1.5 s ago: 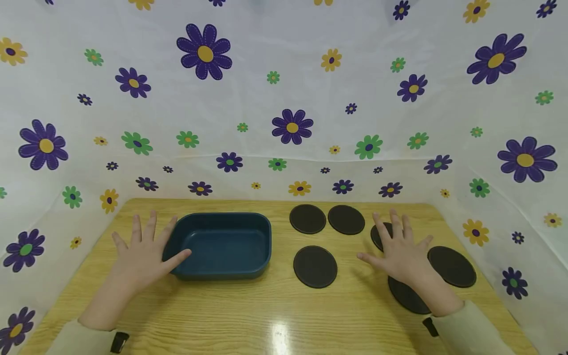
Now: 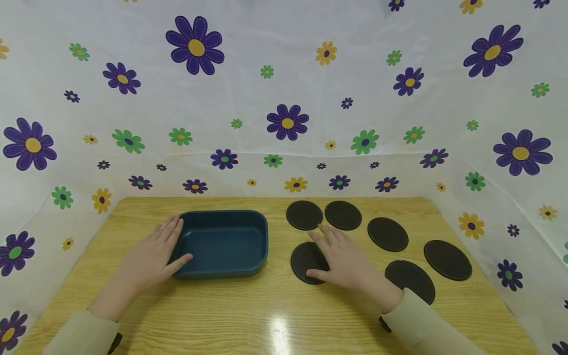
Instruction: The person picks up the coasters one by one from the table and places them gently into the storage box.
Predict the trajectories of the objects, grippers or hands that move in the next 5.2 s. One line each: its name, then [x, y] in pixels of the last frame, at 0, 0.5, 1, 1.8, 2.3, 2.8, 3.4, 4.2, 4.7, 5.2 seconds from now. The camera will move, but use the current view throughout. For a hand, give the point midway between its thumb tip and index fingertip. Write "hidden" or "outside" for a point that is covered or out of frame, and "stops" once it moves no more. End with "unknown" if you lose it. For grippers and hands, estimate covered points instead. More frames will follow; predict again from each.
round black coaster: [311, 263] [311, 263] [312, 262] [312, 252] [300, 236] [277, 228] [249, 230] [235, 243] [236, 249] [236, 249]
right hand: [309, 248] [301, 261] [302, 259] [303, 248] [291, 233] [269, 227] [241, 229] [226, 242] [231, 237] [246, 222]

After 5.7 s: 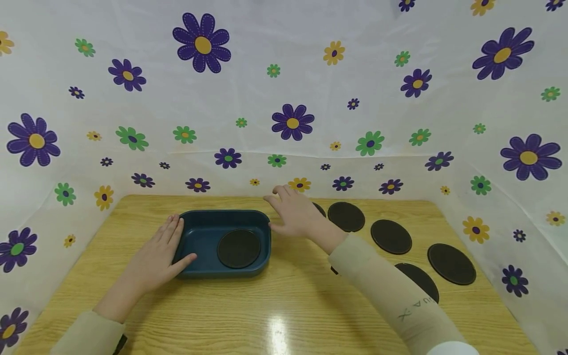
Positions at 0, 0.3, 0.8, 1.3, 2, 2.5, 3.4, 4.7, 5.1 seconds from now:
round black coaster: [308, 215] [308, 215] [308, 215] [306, 215] [306, 215] [306, 215] [297, 209] [251, 233] [243, 240]
right hand: [269, 209] [279, 208] [289, 209] [295, 213] [295, 212] [295, 214] [286, 207] [241, 233] [233, 241]

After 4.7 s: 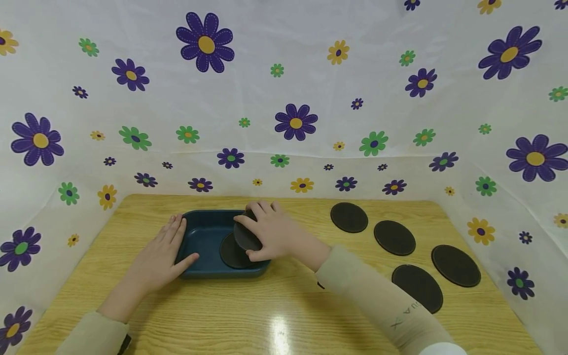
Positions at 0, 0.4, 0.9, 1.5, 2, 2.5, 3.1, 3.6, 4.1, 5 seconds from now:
round black coaster: [254, 234] [246, 240] [242, 246] stops
right hand: [243, 233] [236, 241] [233, 241] [247, 230] [265, 223] [285, 218] [308, 212] [324, 208] [331, 209] [333, 211]

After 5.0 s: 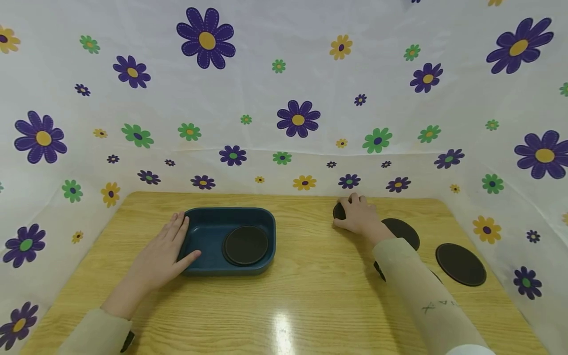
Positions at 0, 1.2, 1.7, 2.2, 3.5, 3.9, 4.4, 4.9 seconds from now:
round black coaster: [351, 212] [335, 208] [320, 206] [300, 206] [249, 237] [245, 243] stops
right hand: [336, 209] [321, 205] [306, 205] [286, 207] [238, 240] [234, 243] [238, 237] [259, 225]

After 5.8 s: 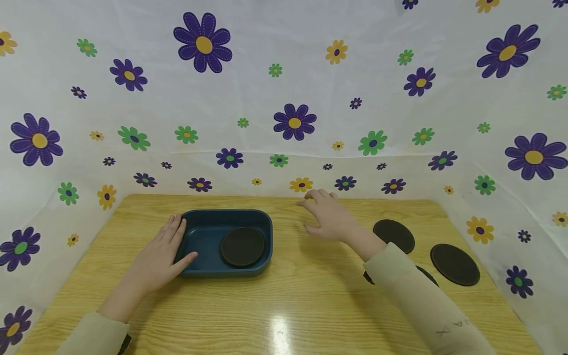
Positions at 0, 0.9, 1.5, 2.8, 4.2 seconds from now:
round black coaster: [394, 237] [394, 237] [394, 237] [391, 235] [341, 216]
right hand: [302, 212] [360, 215] [376, 226] [374, 231] [328, 215]

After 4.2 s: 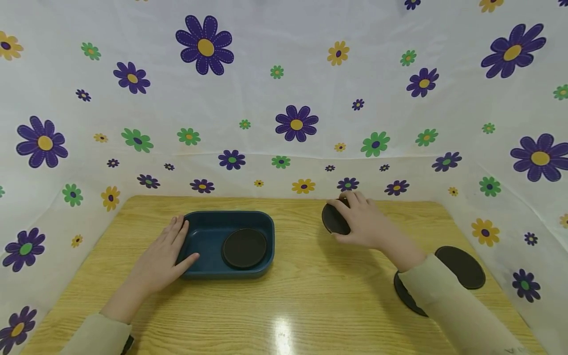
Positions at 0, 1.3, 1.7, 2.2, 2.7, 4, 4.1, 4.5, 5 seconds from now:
round black coaster: [343, 218] [276, 218] [261, 229] [250, 242] [244, 245] stops
right hand: [330, 217] [264, 217] [250, 229] [239, 241] [233, 244] [256, 239] [260, 238] [279, 236] [311, 237]

